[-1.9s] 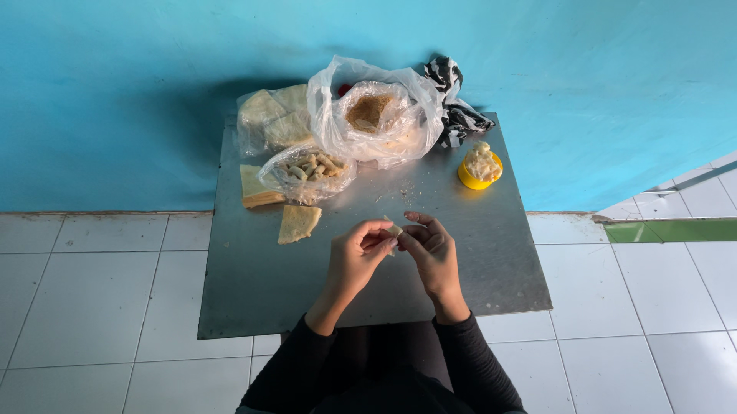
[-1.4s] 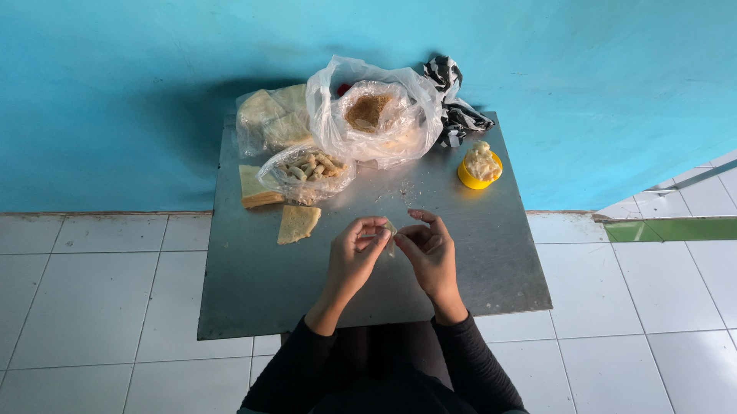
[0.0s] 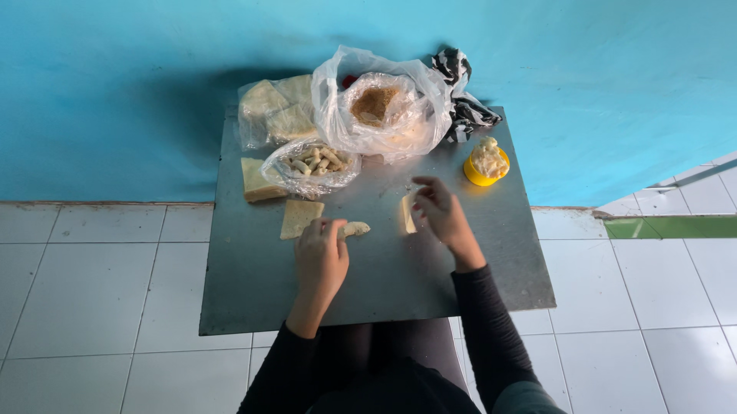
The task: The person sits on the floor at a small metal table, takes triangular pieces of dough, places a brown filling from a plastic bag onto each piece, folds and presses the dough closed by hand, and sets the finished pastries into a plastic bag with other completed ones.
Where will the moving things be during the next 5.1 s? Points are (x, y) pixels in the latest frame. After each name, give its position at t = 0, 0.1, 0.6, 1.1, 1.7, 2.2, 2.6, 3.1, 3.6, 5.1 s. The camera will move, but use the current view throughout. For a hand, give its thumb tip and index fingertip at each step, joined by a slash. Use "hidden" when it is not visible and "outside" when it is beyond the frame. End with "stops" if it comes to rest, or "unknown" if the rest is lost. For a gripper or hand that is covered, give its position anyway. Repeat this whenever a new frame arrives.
triangular dough wrapper: (408, 213) (412, 210) (410, 208) (408, 203) (404, 188) (392, 203) (395, 214) stops
left hand: (339, 240)/(342, 223) (363, 232)/(361, 213) (404, 216)/(401, 212) (401, 212)/(398, 196) (396, 180)/(391, 179) (376, 208)/(381, 208) (379, 220)/(378, 218) (379, 228)/(386, 220) stops
right hand: (417, 202)/(411, 180) (429, 202)/(420, 179) (415, 220)/(428, 187) (427, 202)/(425, 183) (400, 200)/(415, 160) (406, 211)/(396, 188) (413, 209)/(397, 190) (406, 220)/(390, 199) (421, 209)/(395, 194) (414, 204)/(399, 187)

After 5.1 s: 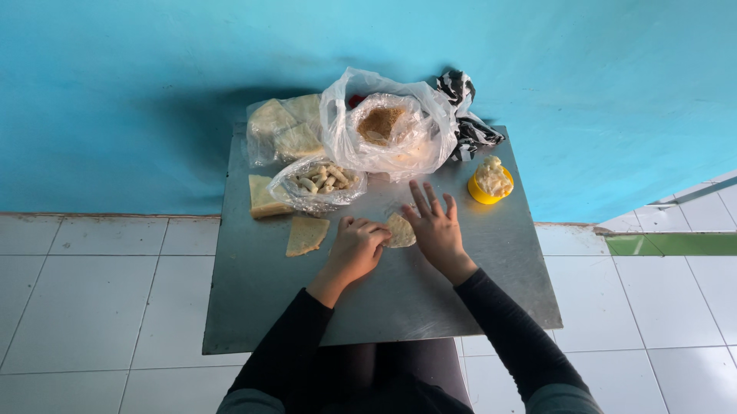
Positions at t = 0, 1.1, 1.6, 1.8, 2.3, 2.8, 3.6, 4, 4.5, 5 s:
clear plastic spoon: hidden hidden hidden (384, 133) (382, 126) (384, 128) (413, 190) (414, 225) (413, 231) (427, 191)
left hand: (380, 244)/(387, 237) (381, 235)/(382, 229) (392, 240)/(384, 231) (386, 239)/(374, 236) (394, 238)/(389, 229) (389, 232)/(385, 231) (385, 231)/(379, 221) (382, 230)/(376, 220) (381, 227)/(379, 221) (381, 233)/(384, 222)
right hand: (418, 221)/(403, 204) (547, 135)/(556, 114) (395, 154)/(401, 135) (391, 141)/(396, 130) (390, 116)/(386, 120) (393, 120)/(388, 121) (454, 189)/(437, 186) (446, 223)/(430, 222) (444, 230)/(430, 230) (462, 184)/(447, 183)

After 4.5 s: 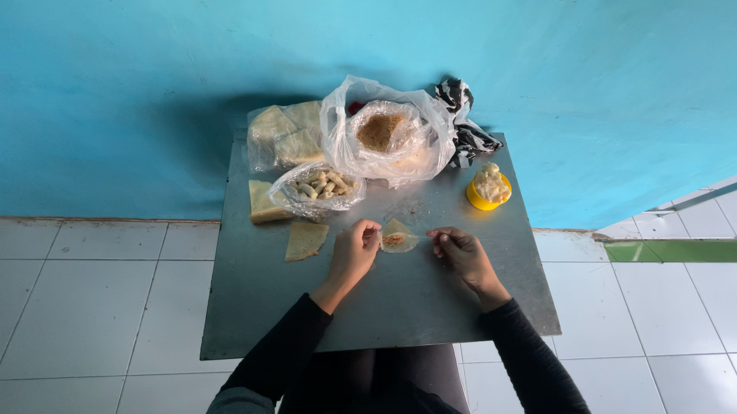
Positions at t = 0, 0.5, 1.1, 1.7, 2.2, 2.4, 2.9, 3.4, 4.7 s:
clear plastic spoon: (412, 237) (426, 197) hidden hidden hidden hidden hidden hidden hidden
left hand: (380, 233)/(378, 227) (380, 238)/(383, 228) (391, 240)/(387, 231) (391, 242)/(389, 233) (392, 253)/(389, 242) (387, 240)/(389, 234) (393, 232)/(390, 225) (391, 233)/(384, 230) (387, 218)/(377, 210)
right hand: (442, 236)/(429, 236) (460, 190)/(446, 188) (419, 243)/(422, 236) (410, 243)/(410, 230) (401, 251)/(396, 236) (398, 249)/(394, 238) (393, 231)/(393, 224) (397, 231)/(404, 224) (397, 216)/(407, 207)

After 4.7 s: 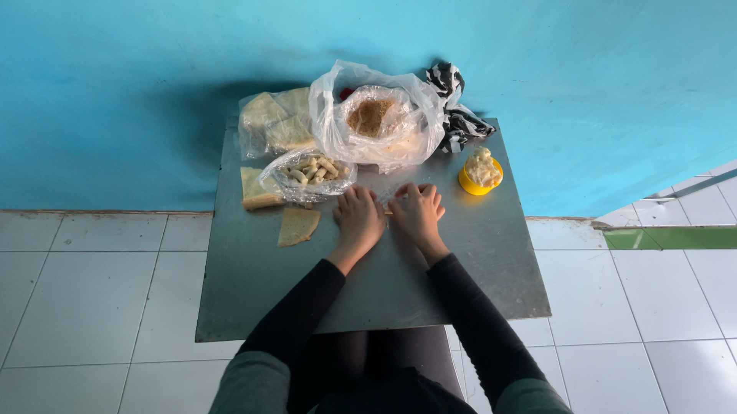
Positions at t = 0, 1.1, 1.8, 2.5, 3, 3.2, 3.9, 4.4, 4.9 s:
triangular dough wrapper: (387, 210) (375, 230) (300, 167) stops
triangular dough wrapper: hidden hidden (305, 221) (302, 223) (359, 178) (372, 183) (394, 202) (388, 210) (383, 219)
left hand: (380, 204)/(371, 196) (368, 248)/(362, 215) (302, 235)/(291, 223) (286, 218)/(282, 214) (342, 176)/(341, 173) (374, 186)/(374, 182) (392, 189)/(389, 189) (377, 211)/(377, 212) (323, 236)/(309, 228)
right hand: (390, 203)/(400, 194) (384, 227)/(380, 224) (356, 220)/(347, 205) (329, 238)/(313, 233) (383, 181)/(380, 171) (407, 196)/(405, 182) (382, 228)/(385, 195) (402, 222)/(395, 216) (395, 235)/(388, 220)

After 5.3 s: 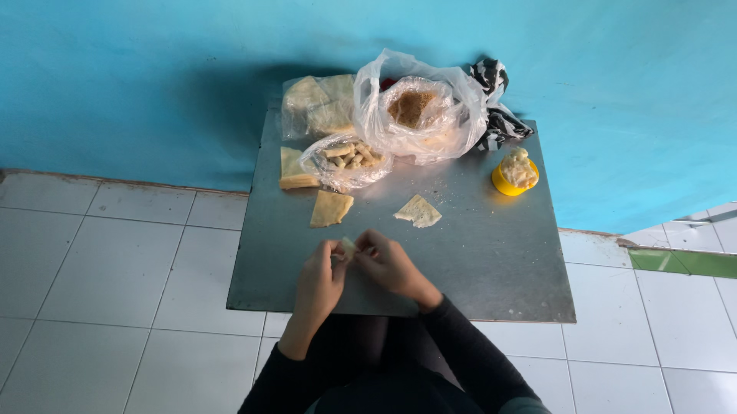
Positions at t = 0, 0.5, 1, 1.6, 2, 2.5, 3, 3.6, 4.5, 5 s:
torn dough wrapper scrap: (346, 250) (423, 233) (420, 242) (423, 209) (416, 214) (421, 216) stops
left hand: (351, 259)/(341, 249) (409, 239)/(413, 236) (414, 238)/(413, 234) (416, 197)/(414, 191) (404, 206)/(402, 197) (404, 209)/(402, 200) (405, 210)/(401, 205) stops
right hand: (359, 255)/(357, 249) (433, 236)/(423, 227) (449, 236)/(432, 228) (436, 197)/(435, 199) (426, 210)/(431, 208) (458, 203)/(464, 193) (512, 196)/(517, 185) (442, 221)/(417, 202) (442, 219)/(418, 196) (464, 191)/(451, 171)

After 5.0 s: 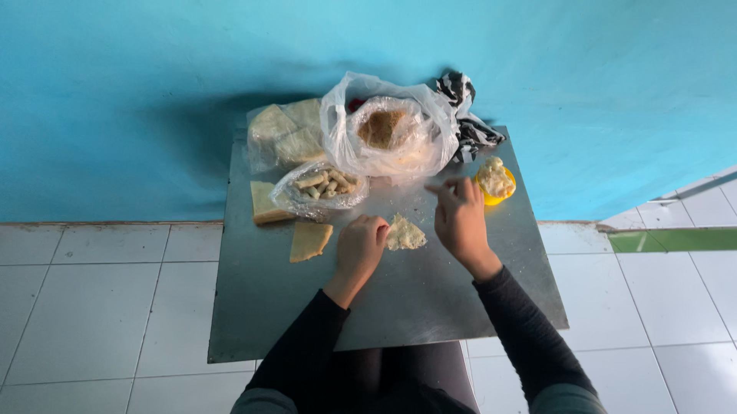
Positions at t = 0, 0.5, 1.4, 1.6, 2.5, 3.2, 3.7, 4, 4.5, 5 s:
clear plastic spoon: hidden hidden (390, 126) (393, 129) (420, 233) (440, 223) hidden hidden hidden hidden
left hand: (390, 228)/(383, 227) (393, 240)/(382, 234) (391, 232)/(386, 225) (390, 230)/(386, 224) (387, 231)/(383, 222) (384, 230)/(387, 223) (398, 237)/(395, 236) (398, 249)/(397, 238) (391, 240)/(395, 237) (401, 242)/(393, 234)
right hand: (445, 206)/(429, 188) (372, 140)/(369, 137) (413, 116)/(403, 120) (425, 123)/(412, 124) (448, 229)/(436, 230) (471, 221)/(460, 222) (421, 213)/(426, 201) (421, 233)/(423, 229) (405, 242)/(406, 227) (400, 232)/(401, 225)

